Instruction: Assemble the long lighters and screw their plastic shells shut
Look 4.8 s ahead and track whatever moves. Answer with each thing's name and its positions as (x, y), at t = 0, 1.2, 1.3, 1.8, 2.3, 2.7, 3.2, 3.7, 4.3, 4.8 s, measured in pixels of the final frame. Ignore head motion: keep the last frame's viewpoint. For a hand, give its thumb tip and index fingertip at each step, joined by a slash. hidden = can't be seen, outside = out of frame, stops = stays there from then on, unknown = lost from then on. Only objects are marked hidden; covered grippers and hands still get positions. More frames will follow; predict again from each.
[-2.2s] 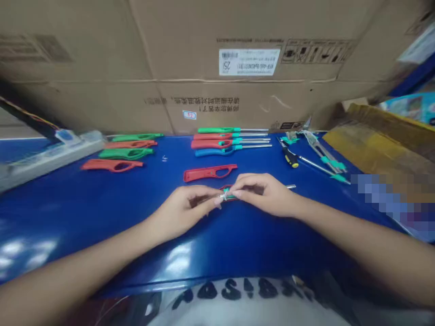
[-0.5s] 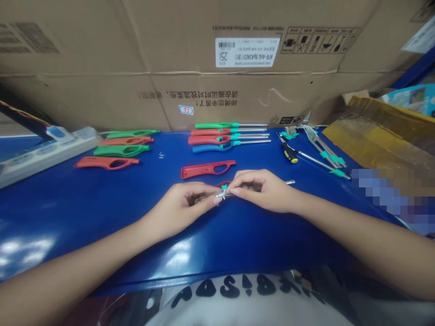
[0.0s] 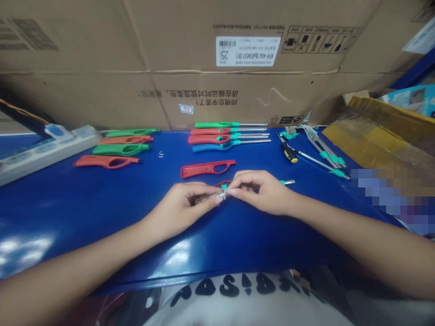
red lighter shell half (base): (220, 185) (221, 184) (221, 184) (221, 184) (219, 185) (219, 195) (216, 193) (214, 195) stops
left hand: (223, 200)/(227, 195) (223, 199)/(226, 189) (222, 198)/(226, 190) (225, 199)/(228, 193) (224, 200)/(228, 194) (216, 193)/(215, 183) (211, 198)/(210, 194) (209, 197)/(209, 196) stops
right hand: (229, 191)/(228, 196) (230, 189)/(231, 191) (230, 189)/(231, 192) (229, 189)/(230, 193) (229, 189)/(230, 195) (231, 182)/(227, 188) (234, 180)/(228, 182) (233, 202)/(216, 191) (231, 210)/(215, 195) (230, 210)/(216, 196)

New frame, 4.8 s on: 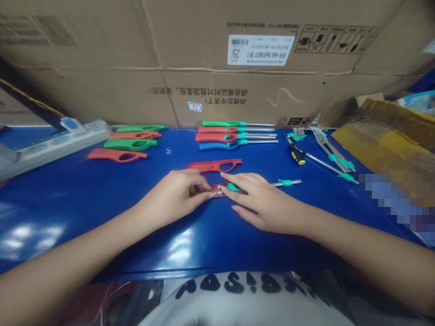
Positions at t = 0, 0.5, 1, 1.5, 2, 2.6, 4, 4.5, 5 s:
red lighter shell half (cover): (213, 166) (213, 166) (213, 166) (213, 166) (213, 166) (221, 170) (222, 189) (222, 189) (225, 187)
red lighter shell half (base): (217, 192) (220, 193) (226, 189) (226, 190) (227, 190) (223, 191) (223, 196) (223, 196) (225, 190)
lighter mechanism with metal tube: (232, 187) (232, 189) (234, 188) (234, 188) (234, 188) (235, 189) (235, 186) (235, 186) (300, 180)
left hand: (217, 194)/(213, 195) (215, 195)/(215, 194) (217, 203)/(235, 195) (218, 200)/(235, 194) (219, 201)/(233, 193) (212, 179)/(217, 170) (213, 197)/(218, 190) (213, 199)/(216, 191) (217, 194)/(215, 188)
right hand: (236, 208)/(222, 194) (242, 193)/(229, 181) (241, 193)/(239, 194) (241, 192)/(238, 192) (245, 188)/(236, 188) (250, 175)/(242, 173) (240, 195)/(231, 183) (240, 196)/(233, 183) (242, 187)/(248, 189)

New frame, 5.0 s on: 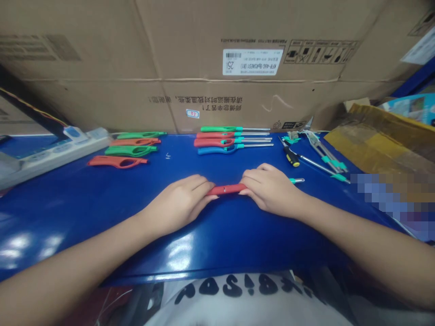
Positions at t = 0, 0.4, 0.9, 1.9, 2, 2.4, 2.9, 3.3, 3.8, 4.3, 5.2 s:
red lighter shell half (cover): (223, 189) (224, 191) (224, 199) (222, 191) (220, 186) (211, 178) (213, 186) (216, 190) (216, 190) (217, 193) (221, 187)
lighter mechanism with metal tube: (294, 181) (300, 188) (295, 188) (262, 173) (259, 171) (249, 167) (246, 178) (248, 182) (249, 187) (249, 190) (252, 185)
left hand: (215, 196)/(214, 191) (216, 196)/(216, 191) (223, 210)/(224, 190) (217, 200)/(221, 192) (216, 195)/(217, 191) (210, 187)/(212, 181) (220, 193)/(210, 203) (217, 186)/(218, 205) (221, 191)/(219, 208) (218, 191)/(218, 209) (213, 193)/(214, 183)
right hand: (239, 190)/(245, 191) (235, 196)/(239, 190) (235, 201)/(231, 196) (240, 192)/(238, 186) (243, 190)/(240, 175) (260, 165)/(256, 164) (249, 185)/(241, 178) (252, 186)/(244, 184) (252, 190)/(247, 190) (252, 191)/(247, 192) (249, 187)/(258, 180)

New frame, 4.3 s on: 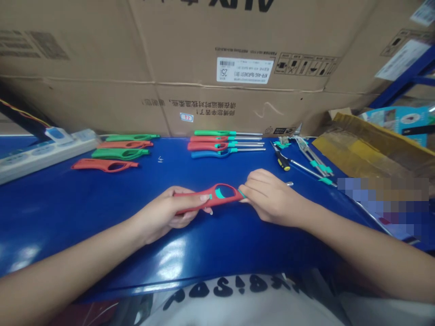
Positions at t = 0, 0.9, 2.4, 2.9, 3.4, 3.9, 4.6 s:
red lighter shell half (cover): (210, 198) (215, 192) (219, 198) (228, 201) stops
lighter mechanism with metal tube: (242, 194) (246, 189) (234, 195) (255, 193) (243, 200) (243, 200) (259, 192)
black and yellow screwdriver: (283, 160) (283, 160) (181, 139) (233, 152) (240, 161) (236, 163) (236, 164)
small silver screw: hidden hidden (154, 161) (197, 176) (210, 199) (210, 202) (214, 207)
left hand: (212, 196)/(211, 214) (206, 198)/(207, 187) (210, 213)/(212, 198) (218, 220)/(221, 196) (217, 206)/(217, 197) (213, 205)/(216, 206) (217, 212)/(219, 212)
right hand: (245, 196)/(240, 196) (242, 191)/(251, 184) (182, 138)/(181, 143) (253, 126)/(248, 141) (257, 130)/(247, 152) (254, 133)/(244, 153) (259, 141)/(248, 156)

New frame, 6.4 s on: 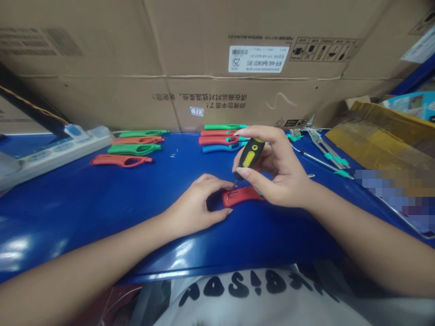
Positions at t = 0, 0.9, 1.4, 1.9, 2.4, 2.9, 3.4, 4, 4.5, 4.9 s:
red lighter shell half (cover): (245, 194) (244, 195) (244, 197) (246, 196) (246, 196) (241, 201) (243, 199) (243, 201) (243, 201) (238, 204)
lighter mechanism with metal tube: (310, 176) (310, 174) (262, 193) (267, 189) (272, 185) (276, 182) (263, 192) (263, 193) (262, 190) (261, 189)
black and yellow screwdriver: (248, 158) (248, 163) (242, 161) (252, 165) (246, 166) (249, 174) (247, 167) (246, 166) (256, 172) (257, 183)
left hand: (229, 209)/(236, 188) (232, 210)/(231, 199) (235, 214)/(234, 203) (233, 213)/(235, 201) (234, 215)/(236, 204) (234, 214)/(240, 203) (235, 215)/(245, 201) (237, 214)/(246, 200) (237, 215)/(245, 201) (237, 214)/(243, 204)
right hand: (238, 177)/(237, 134) (235, 179)/(230, 141) (250, 165)/(229, 138) (239, 181)/(232, 147) (250, 168)/(230, 143) (242, 186)/(230, 151) (256, 165)/(230, 141) (254, 167)/(229, 147) (243, 187)/(232, 158) (244, 196)/(231, 167)

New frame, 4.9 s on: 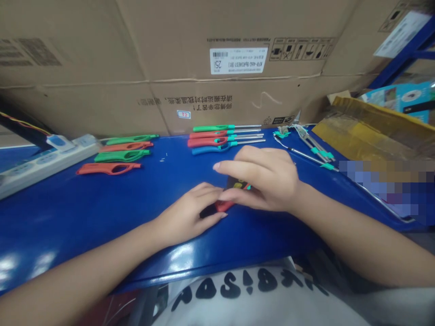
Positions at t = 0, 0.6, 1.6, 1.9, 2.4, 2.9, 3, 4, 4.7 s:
red lighter shell half (cover): (226, 205) (229, 202) (233, 197) (231, 200) (228, 204) (227, 206) (234, 202) (218, 159) (215, 155)
lighter mechanism with metal tube: (248, 187) hidden (259, 179) (260, 181) (294, 171) (302, 184) (296, 181) (242, 154) (240, 150)
black and yellow screwdriver: (235, 184) (233, 180) (222, 174) (222, 178) (224, 181) (227, 178) (233, 173) (289, 143) (284, 149)
left hand: (226, 214)/(231, 204) (226, 212)/(233, 201) (225, 212)/(230, 199) (224, 212)/(228, 203) (224, 211)/(230, 202) (225, 212)/(231, 204) (225, 213)/(232, 200) (206, 165)/(209, 160) (198, 159)/(199, 153)
right hand: (222, 197)/(209, 169) (220, 192)/(213, 169) (231, 173)/(200, 158) (220, 188)/(203, 175) (216, 195)/(204, 172) (213, 188)/(207, 169) (223, 173)/(218, 156) (283, 147)/(278, 145) (286, 154)/(277, 151)

